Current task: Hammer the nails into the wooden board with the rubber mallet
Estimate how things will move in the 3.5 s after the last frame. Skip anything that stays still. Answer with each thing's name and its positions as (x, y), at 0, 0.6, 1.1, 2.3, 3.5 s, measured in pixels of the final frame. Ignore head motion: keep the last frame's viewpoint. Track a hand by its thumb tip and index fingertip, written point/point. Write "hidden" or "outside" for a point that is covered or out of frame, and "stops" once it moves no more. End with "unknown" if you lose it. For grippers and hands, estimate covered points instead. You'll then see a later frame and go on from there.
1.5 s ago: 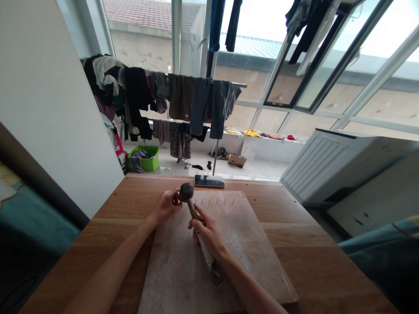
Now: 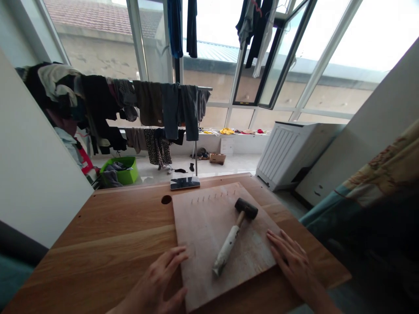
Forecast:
square wooden board: (223, 235) (247, 229) (197, 242) stops
left hand: (180, 290)/(190, 260) (212, 256)/(216, 243) (152, 235)/(157, 225) (175, 206)/(177, 209) (180, 207)/(183, 210)
right hand: (273, 250)/(265, 236) (302, 249)/(294, 239) (246, 209)/(241, 202) (202, 200)/(199, 201) (197, 199)/(194, 200)

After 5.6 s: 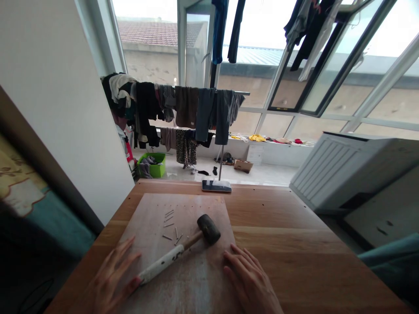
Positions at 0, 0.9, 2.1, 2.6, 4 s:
rubber mallet with white handle: (182, 248) (250, 261) (268, 269) (270, 264) (275, 257)
square wooden board: (180, 253) (218, 248) stops
left hand: (137, 276)/(141, 255) (224, 301)/(232, 304) (226, 244)/(227, 225) (237, 254)/(249, 236) (246, 207)/(247, 206)
right hand: (228, 269)/(222, 256) (254, 256)/(250, 260) (262, 261)/(254, 255) (263, 254)/(257, 247) (267, 237)/(262, 235)

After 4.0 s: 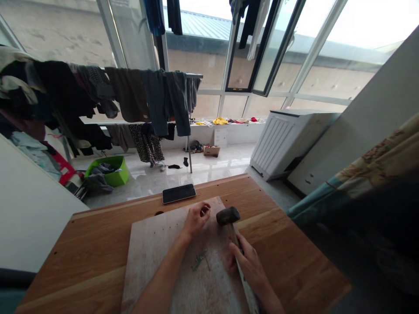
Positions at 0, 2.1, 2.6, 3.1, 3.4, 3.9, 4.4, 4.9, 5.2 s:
rubber mallet with white handle: (239, 257) (234, 249) (231, 248) (229, 248) (224, 246) (221, 248) (222, 249) (230, 256) (231, 256)
left hand: (210, 212)/(212, 211) (196, 220)/(200, 221) (198, 218)/(201, 221) (202, 216)/(204, 218) (202, 217)/(204, 218) (201, 216)/(203, 220) (201, 217)/(203, 217) (195, 258)/(198, 259) (191, 244)/(196, 245)
right hand: (230, 242)/(227, 237) (225, 234)/(219, 231) unknown

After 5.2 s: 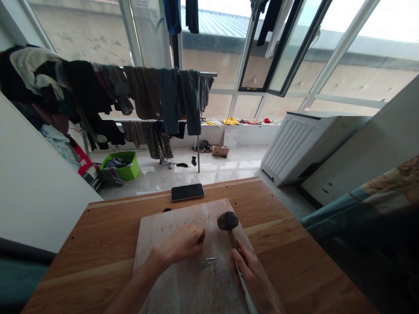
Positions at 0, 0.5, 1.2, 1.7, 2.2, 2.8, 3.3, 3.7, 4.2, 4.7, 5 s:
rubber mallet with white handle: (238, 262) (238, 261) (234, 262) (223, 254) (221, 254) (232, 263) (231, 262) (231, 262) (226, 259) (212, 256) (219, 258)
small metal nail: (204, 232) (198, 217) stops
left hand: (198, 244)/(203, 246) (196, 219)/(201, 220) (202, 219)/(204, 220) (200, 219)/(204, 221) (201, 220)/(203, 219) (213, 263)/(214, 261) (188, 221)/(191, 224) (193, 221)/(196, 225) (192, 221)/(193, 223) (190, 221)/(190, 225) (194, 227)/(192, 222)
right hand: (235, 250)/(233, 240) (233, 249)/(227, 240) (228, 248)/(222, 238) (214, 237)/(210, 233) (212, 241)/(208, 234) (226, 249)/(223, 239) (225, 249)/(222, 239) (225, 250)/(222, 239) (218, 245)/(213, 235) (203, 242)/(198, 236) (212, 245)/(207, 237)

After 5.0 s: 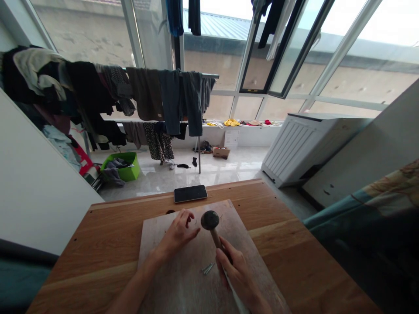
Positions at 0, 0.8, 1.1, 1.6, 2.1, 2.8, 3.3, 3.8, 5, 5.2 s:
rubber mallet with white handle: (223, 261) (227, 265) (227, 265) (227, 264) (221, 260) (210, 261) (226, 264) (225, 263) (222, 265) (210, 262)
small metal nail: hidden (196, 238) (184, 222) (189, 223) stops
left hand: (198, 229)/(195, 224) (193, 244)/(196, 250) (183, 222)/(185, 227) (189, 225)/(190, 228) (187, 225)/(188, 227) (185, 226)/(187, 226) (204, 276)/(211, 270) (197, 278)/(206, 274) (180, 227)/(184, 222) (179, 228)/(183, 220)
right hand: (217, 248)/(211, 239) (220, 254)/(215, 243) (220, 253)/(215, 244) (220, 253)/(215, 244) (213, 248)/(208, 238) (199, 248)/(195, 240) (220, 254)/(217, 245) (220, 256)/(216, 245) (214, 255)/(209, 246) (202, 250)/(197, 241)

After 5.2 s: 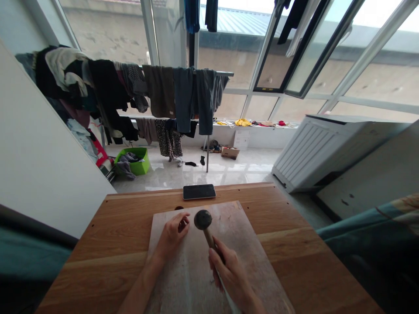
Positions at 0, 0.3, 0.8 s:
rubber mallet with white handle: (217, 261) (207, 260) (241, 266)
left hand: (187, 225)/(191, 217) (185, 227)/(190, 216) (218, 274)/(224, 269)
right hand: (210, 248)/(204, 239) (196, 247)/(193, 237) (235, 260)/(229, 248)

